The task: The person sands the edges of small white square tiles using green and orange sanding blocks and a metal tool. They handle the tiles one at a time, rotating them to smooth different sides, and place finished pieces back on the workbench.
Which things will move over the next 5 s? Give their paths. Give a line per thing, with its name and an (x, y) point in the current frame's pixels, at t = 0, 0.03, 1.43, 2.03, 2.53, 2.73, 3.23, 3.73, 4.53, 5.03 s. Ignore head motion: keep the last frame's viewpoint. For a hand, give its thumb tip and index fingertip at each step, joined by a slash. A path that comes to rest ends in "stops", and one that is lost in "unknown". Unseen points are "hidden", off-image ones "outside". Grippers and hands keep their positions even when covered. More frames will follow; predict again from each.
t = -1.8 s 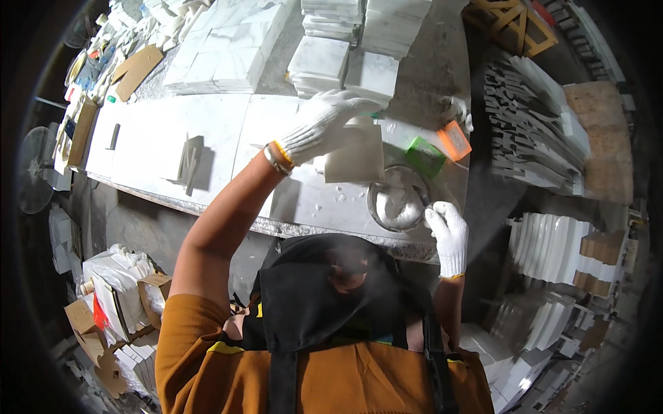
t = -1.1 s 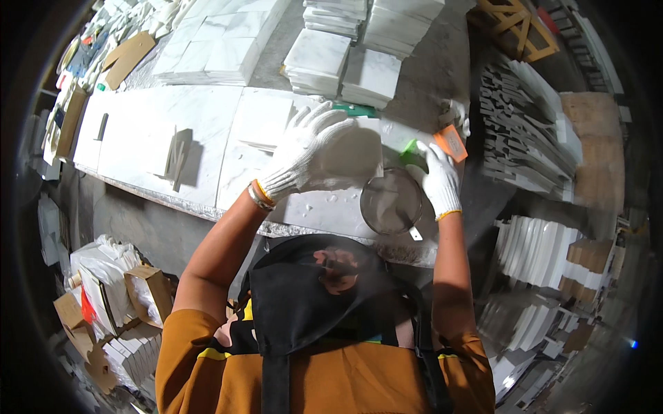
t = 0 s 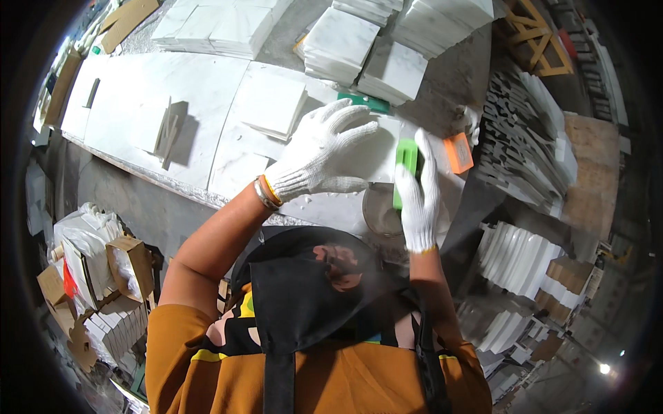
green sanding block: (405, 172) (409, 154) (406, 167) (427, 153) (432, 149) stops
flat metal blade tool: (410, 228) (410, 228) (410, 228) (410, 228) (412, 231) (409, 223) (390, 150) (382, 159) (389, 150) (385, 154)
left hand: (362, 183)/(377, 124) (363, 184)/(379, 125) (356, 186)/(374, 128) (352, 185)/(373, 127) (372, 218)/(396, 159) (357, 242)/(380, 214) (348, 181)/(367, 119) (353, 183)/(368, 118) (348, 173)/(371, 118) (343, 168)/(369, 120)
right hand: (402, 161)/(420, 130) (405, 150)/(421, 123) (399, 162)/(419, 133) (424, 149)/(443, 132) (404, 234)/(420, 216) (413, 237)/(419, 219) (405, 169)/(402, 151) (401, 179)/(395, 163) (402, 169)/(400, 150) (398, 175)/(396, 158)

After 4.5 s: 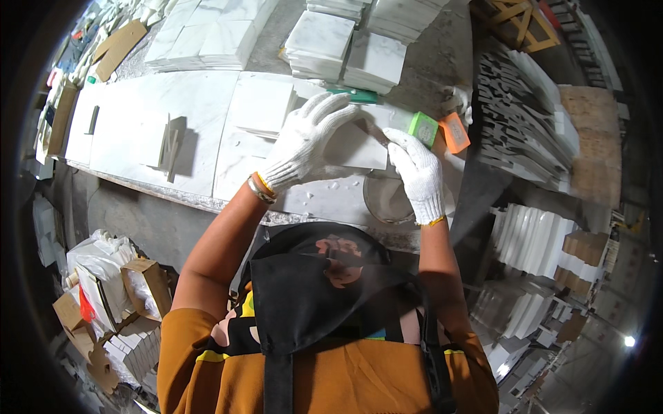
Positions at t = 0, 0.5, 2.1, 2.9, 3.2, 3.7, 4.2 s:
white square marble tile: (356, 138) (357, 139) (357, 134) (365, 124) (364, 125) (363, 125) (346, 134)
flat metal blade tool: (377, 134) (375, 138) (412, 143) (359, 105) (357, 128) (354, 125) (355, 132)
left hand: (343, 163)/(356, 106) (338, 159)/(354, 109) (366, 166)/(378, 99) (375, 171)/(354, 78) (374, 170)/(351, 78) (371, 169)/(349, 79) (349, 146)/(340, 109)
right hand: (395, 152)/(390, 134) (392, 159)/(388, 142) (401, 162)/(398, 152) (385, 121)/(377, 104) (389, 147)/(379, 132) (384, 145)/(375, 131) (391, 147)/(378, 129)

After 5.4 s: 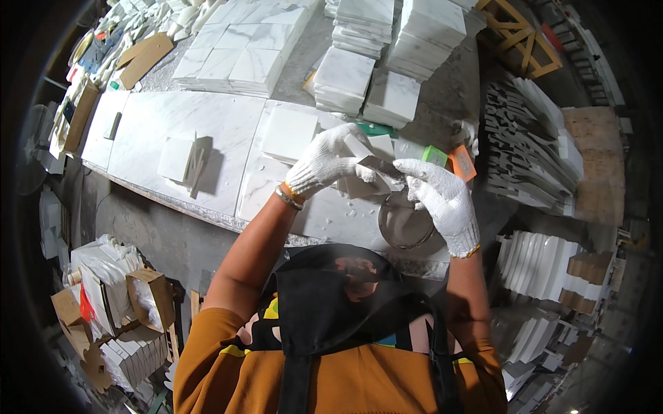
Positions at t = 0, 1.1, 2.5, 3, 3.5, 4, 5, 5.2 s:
flat metal blade tool: (382, 167) (406, 161) (397, 161) (395, 156) (387, 153) (368, 158) (434, 226) (424, 232)
left hand: (374, 172)/(364, 150) (374, 180)/(359, 157) (373, 183)/(356, 159) (375, 183)/(358, 159) (374, 181)/(359, 159) (372, 178)/(361, 158) (376, 156)/(381, 134) (376, 156)/(382, 136)
right hand: (414, 182)/(402, 167) (424, 187)/(422, 161) (412, 189)/(411, 165) (408, 187)/(409, 164) (399, 185)/(400, 160) (382, 192)/(385, 163) (440, 241)/(441, 226) (429, 244)/(430, 231)

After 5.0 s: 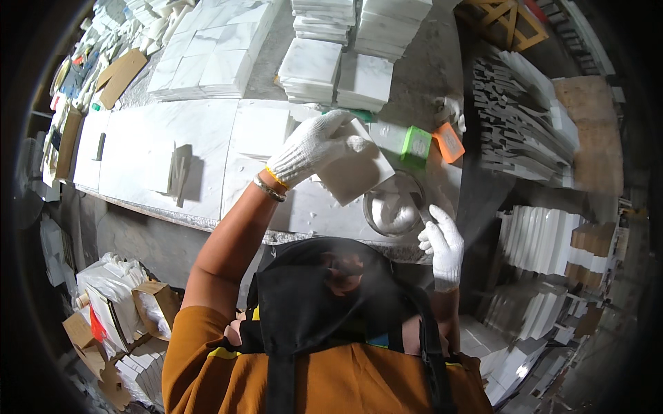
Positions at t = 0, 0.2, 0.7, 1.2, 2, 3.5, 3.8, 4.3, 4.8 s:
white square marble tile: (351, 164) (352, 164) (339, 163) (348, 162) (355, 163) (357, 161) (359, 172) stops
green sanding block: (415, 146) (415, 146) (415, 146) (415, 139) (392, 156) (390, 148) (413, 165) (403, 167) (405, 154)
flat metal blade tool: (422, 210) (414, 217) (411, 224) (411, 224) hidden hidden hidden hidden hidden
left hand: (352, 144)/(356, 120) (352, 144)/(357, 121) (342, 162)/(340, 121) (352, 197)/(345, 138) (356, 194)/(357, 143) (355, 195)/(355, 143) (356, 207)/(346, 155) (363, 209)/(361, 142) (363, 206)/(362, 142)
right hand: (431, 225)/(431, 209) (421, 228)/(422, 215) (426, 222)/(433, 212) (402, 146)/(422, 125) (389, 171)/(396, 135) (391, 152)/(397, 127) (421, 164)/(414, 150) (400, 166)/(414, 147) (400, 161)/(416, 144)

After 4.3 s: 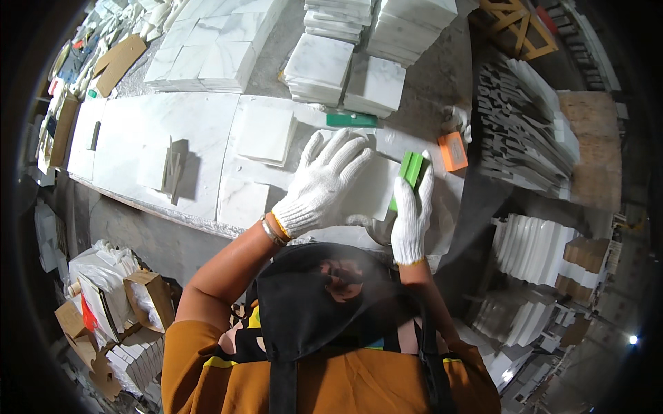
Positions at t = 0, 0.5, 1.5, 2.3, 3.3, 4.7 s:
white square marble tile: (365, 186) (364, 185) (356, 186) (360, 183) (359, 212) (361, 208)
green sanding block: (408, 179) (411, 165) (400, 180) (393, 152) stops
left hand: (363, 219)/(367, 150) (365, 217)/(368, 151) (364, 217)/(362, 151) (356, 201)/(332, 132) (349, 205)/(350, 185) (349, 194)/(358, 185)
right hand: (405, 178)/(420, 158) (405, 172)/(422, 154) (391, 183)/(418, 154) (385, 178)/(396, 157) (435, 185)/(439, 164) (423, 193)/(417, 174)

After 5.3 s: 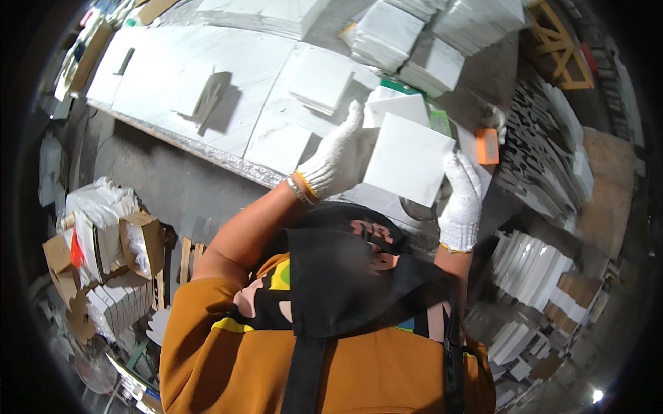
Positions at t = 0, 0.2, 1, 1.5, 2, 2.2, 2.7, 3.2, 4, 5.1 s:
white square marble tile: (409, 159) (411, 158) (400, 134) (328, 105) (279, 120) (299, 93) (318, 71) stops
white square marble tile: (400, 115) (400, 115) (400, 115) (400, 115) (400, 115) (400, 115) (400, 115) (402, 123) (405, 129) (393, 160)
left hand: (360, 97)/(406, 124) (368, 120)/(387, 124) (363, 121)/(378, 119) (291, 106)/(305, 103) (251, 123)/(258, 128) (272, 87)/(280, 83) (276, 53)/(278, 58) (358, 156)/(361, 146) (364, 150)/(365, 134) (375, 182)/(383, 150)
right hand: (449, 163)/(442, 150) (450, 163)/(447, 150) (423, 194)/(430, 172) (440, 186)/(441, 166) (435, 183)/(436, 164) (433, 180)/(431, 161) (445, 180)/(445, 163) (426, 148)/(430, 133) (428, 162)/(432, 151) (435, 117)/(453, 100)

